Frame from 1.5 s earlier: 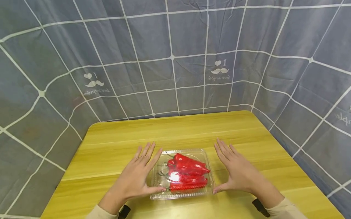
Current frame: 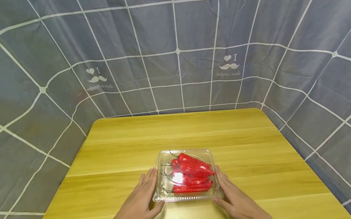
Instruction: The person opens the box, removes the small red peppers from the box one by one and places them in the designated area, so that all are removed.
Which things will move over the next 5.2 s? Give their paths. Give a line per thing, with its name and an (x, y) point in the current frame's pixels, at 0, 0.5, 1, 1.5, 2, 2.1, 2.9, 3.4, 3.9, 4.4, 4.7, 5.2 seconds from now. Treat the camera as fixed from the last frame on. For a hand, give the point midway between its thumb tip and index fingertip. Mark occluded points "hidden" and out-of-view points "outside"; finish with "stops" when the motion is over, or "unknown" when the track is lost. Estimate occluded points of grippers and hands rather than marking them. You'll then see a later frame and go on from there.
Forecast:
clear plastic clamshell box: (186, 175) (187, 176) (187, 176) (186, 178) (187, 176) (187, 176) (184, 165) stops
left hand: (159, 186) (159, 186) (157, 186) (156, 187) (153, 171) (153, 168) (156, 154) (157, 153) (158, 155) (159, 159) (159, 166) (159, 171)
right hand: (212, 182) (213, 183) (213, 184) (214, 182) (215, 164) (215, 160) (209, 149) (208, 147) (206, 148) (205, 148) (205, 150) (200, 157)

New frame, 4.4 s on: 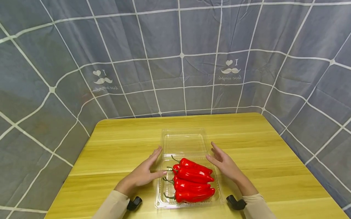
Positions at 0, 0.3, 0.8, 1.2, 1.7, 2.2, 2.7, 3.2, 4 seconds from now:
small red pepper: (194, 176) (194, 176) (194, 176) (194, 176) (194, 176) (194, 175) (194, 175) (198, 165) (221, 154)
left hand: (162, 159) (162, 166) (162, 171) stops
right hand: (208, 150) (208, 151) (203, 157) (196, 165) (194, 171) (193, 175) (192, 176) (197, 168) (220, 154)

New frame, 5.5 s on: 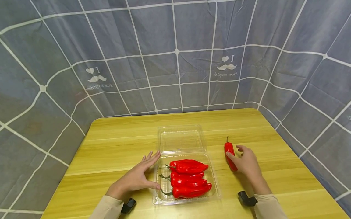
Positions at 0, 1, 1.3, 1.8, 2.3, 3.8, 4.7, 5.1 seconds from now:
small red pepper: (191, 167) (191, 167) (191, 167) (193, 170) (193, 172) (192, 170) (200, 142) (213, 141)
right hand: (230, 150) (201, 160) (196, 166) (192, 173) (190, 174) (189, 170) (200, 149) (213, 145)

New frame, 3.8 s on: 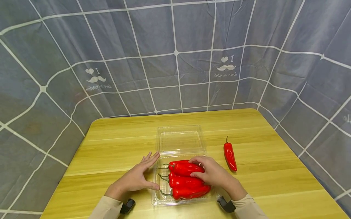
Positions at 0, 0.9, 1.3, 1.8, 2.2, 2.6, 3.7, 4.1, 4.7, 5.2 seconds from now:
small red pepper: (189, 169) (198, 144) (211, 142) (227, 142) (231, 144) stops
right hand: (188, 170) (199, 149) (212, 145) (230, 145) (234, 148) (234, 151) (235, 150) (233, 146) (212, 152) (197, 170)

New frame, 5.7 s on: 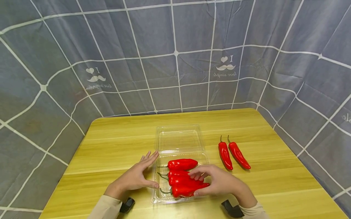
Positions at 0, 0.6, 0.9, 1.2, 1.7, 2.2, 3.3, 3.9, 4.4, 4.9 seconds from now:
small red pepper: (189, 191) (189, 191) (188, 191) (188, 191) (188, 190) (189, 179) (226, 148) (242, 151) (246, 151) (244, 155)
right hand: (189, 185) (187, 190) (186, 193) (186, 193) (187, 191) (190, 183) (227, 149) (243, 152) (247, 151) (245, 155)

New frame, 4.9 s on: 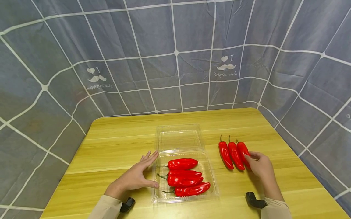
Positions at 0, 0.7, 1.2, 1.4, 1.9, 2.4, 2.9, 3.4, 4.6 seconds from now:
right hand: (246, 155) (248, 156) (244, 150) (238, 148) (221, 153) (204, 161) (190, 173) (183, 183) (182, 184)

